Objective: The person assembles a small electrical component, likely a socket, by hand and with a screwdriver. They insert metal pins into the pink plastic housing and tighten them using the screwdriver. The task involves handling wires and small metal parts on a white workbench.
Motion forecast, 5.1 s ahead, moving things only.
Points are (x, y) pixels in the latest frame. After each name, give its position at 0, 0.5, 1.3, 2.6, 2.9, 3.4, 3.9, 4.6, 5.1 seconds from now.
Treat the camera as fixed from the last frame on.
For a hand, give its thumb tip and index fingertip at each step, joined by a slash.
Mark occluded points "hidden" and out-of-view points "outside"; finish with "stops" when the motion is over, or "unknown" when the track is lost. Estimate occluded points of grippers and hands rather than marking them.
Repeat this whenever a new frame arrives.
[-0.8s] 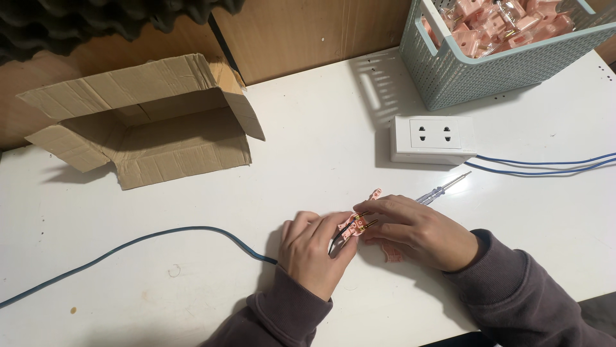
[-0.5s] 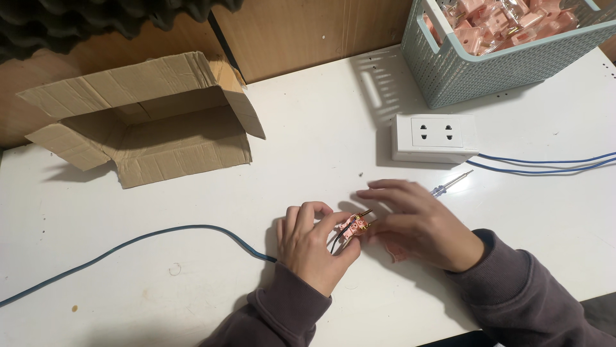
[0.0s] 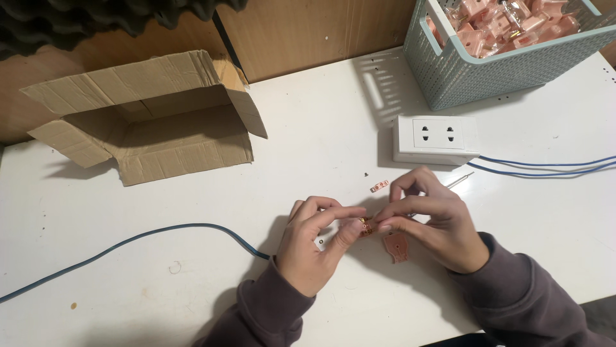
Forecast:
clear-handled tester screwdriver: (454, 183) (454, 183) (454, 183) (454, 183) (454, 183) (454, 183) (454, 183) (463, 174) (392, 204)
left hand: (358, 225)/(364, 212) (352, 224)/(356, 221) (369, 248)/(362, 214) (355, 233)/(357, 225) (355, 234)/(360, 222) stops
right hand: (384, 224)/(379, 219) (369, 226)/(357, 211) (380, 228)/(375, 222) (376, 242)/(360, 224) (373, 237)/(361, 227) (378, 230)/(363, 225) (388, 228)/(378, 217) (458, 193)/(466, 162) (401, 210)/(393, 187)

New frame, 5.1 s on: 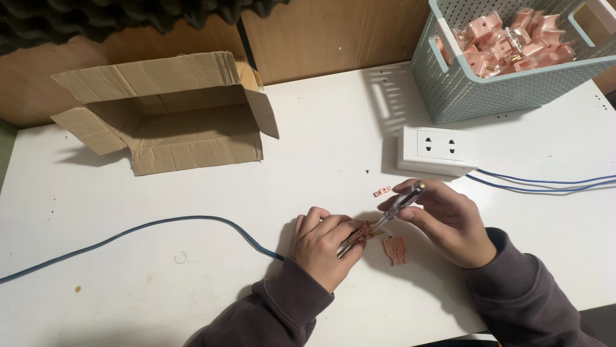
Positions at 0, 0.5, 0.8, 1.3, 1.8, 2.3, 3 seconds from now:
clear-handled tester screwdriver: (397, 207) (398, 209) (397, 210) (396, 215) (394, 218) stops
left hand: (360, 239)/(361, 228) (360, 237)/(365, 221) (360, 238)/(362, 224) (359, 239)/(361, 233) (362, 239)/(361, 232) (369, 239)/(366, 235) (373, 239)/(365, 237)
right hand: (404, 213)/(398, 192) (403, 213)/(386, 201) (403, 214)/(386, 204) (402, 214)/(387, 210) (400, 218)/(386, 212) (397, 222)/(384, 211) (388, 232)/(385, 207)

